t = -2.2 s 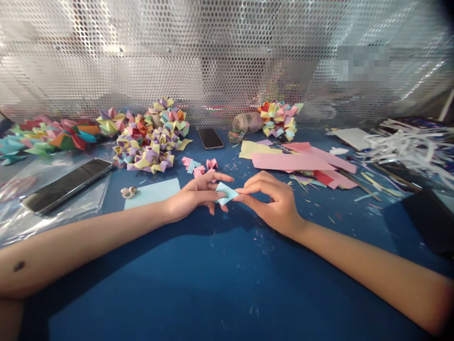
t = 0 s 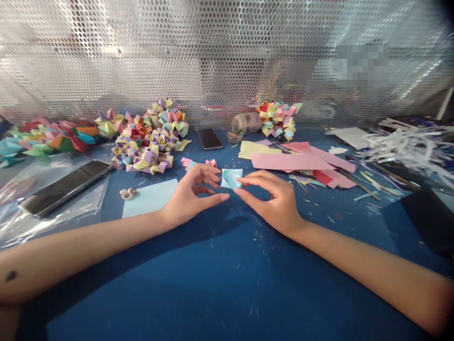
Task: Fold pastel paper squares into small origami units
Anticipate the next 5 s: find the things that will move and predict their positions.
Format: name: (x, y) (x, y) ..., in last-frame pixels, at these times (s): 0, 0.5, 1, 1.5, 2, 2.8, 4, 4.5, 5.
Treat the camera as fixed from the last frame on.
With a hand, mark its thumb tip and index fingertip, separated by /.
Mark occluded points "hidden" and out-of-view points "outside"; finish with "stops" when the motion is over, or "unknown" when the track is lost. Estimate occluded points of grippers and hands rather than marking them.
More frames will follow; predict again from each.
small light blue folded paper: (231, 179) (230, 184) (234, 192) (234, 193) (229, 188) stops
left hand: (228, 197)/(220, 178) (229, 196)/(219, 186) (224, 202)/(223, 184) (229, 205)/(226, 195) (228, 202)/(224, 192) (226, 202)/(225, 194) (226, 201)/(230, 197) (223, 202)/(226, 196) (221, 203)/(225, 199)
right hand: (240, 190)/(236, 184) (239, 195)/(235, 188) (246, 190)/(237, 187) (245, 186)/(234, 185) (236, 195)/(235, 188) (236, 197)/(231, 192) (237, 196)/(232, 194) (234, 200)/(230, 189) (233, 203)/(232, 196)

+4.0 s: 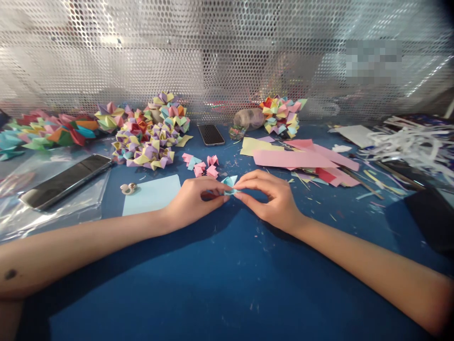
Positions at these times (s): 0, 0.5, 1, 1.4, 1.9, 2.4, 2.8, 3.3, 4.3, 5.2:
left hand: (228, 198)/(232, 194) (225, 199)/(228, 192) (223, 199)/(227, 196) (226, 199)/(229, 194) (226, 198)/(233, 191) (226, 201)/(223, 190) (226, 197)/(223, 187) (230, 195)/(230, 189) (230, 193)/(226, 194) (230, 185)/(230, 190)

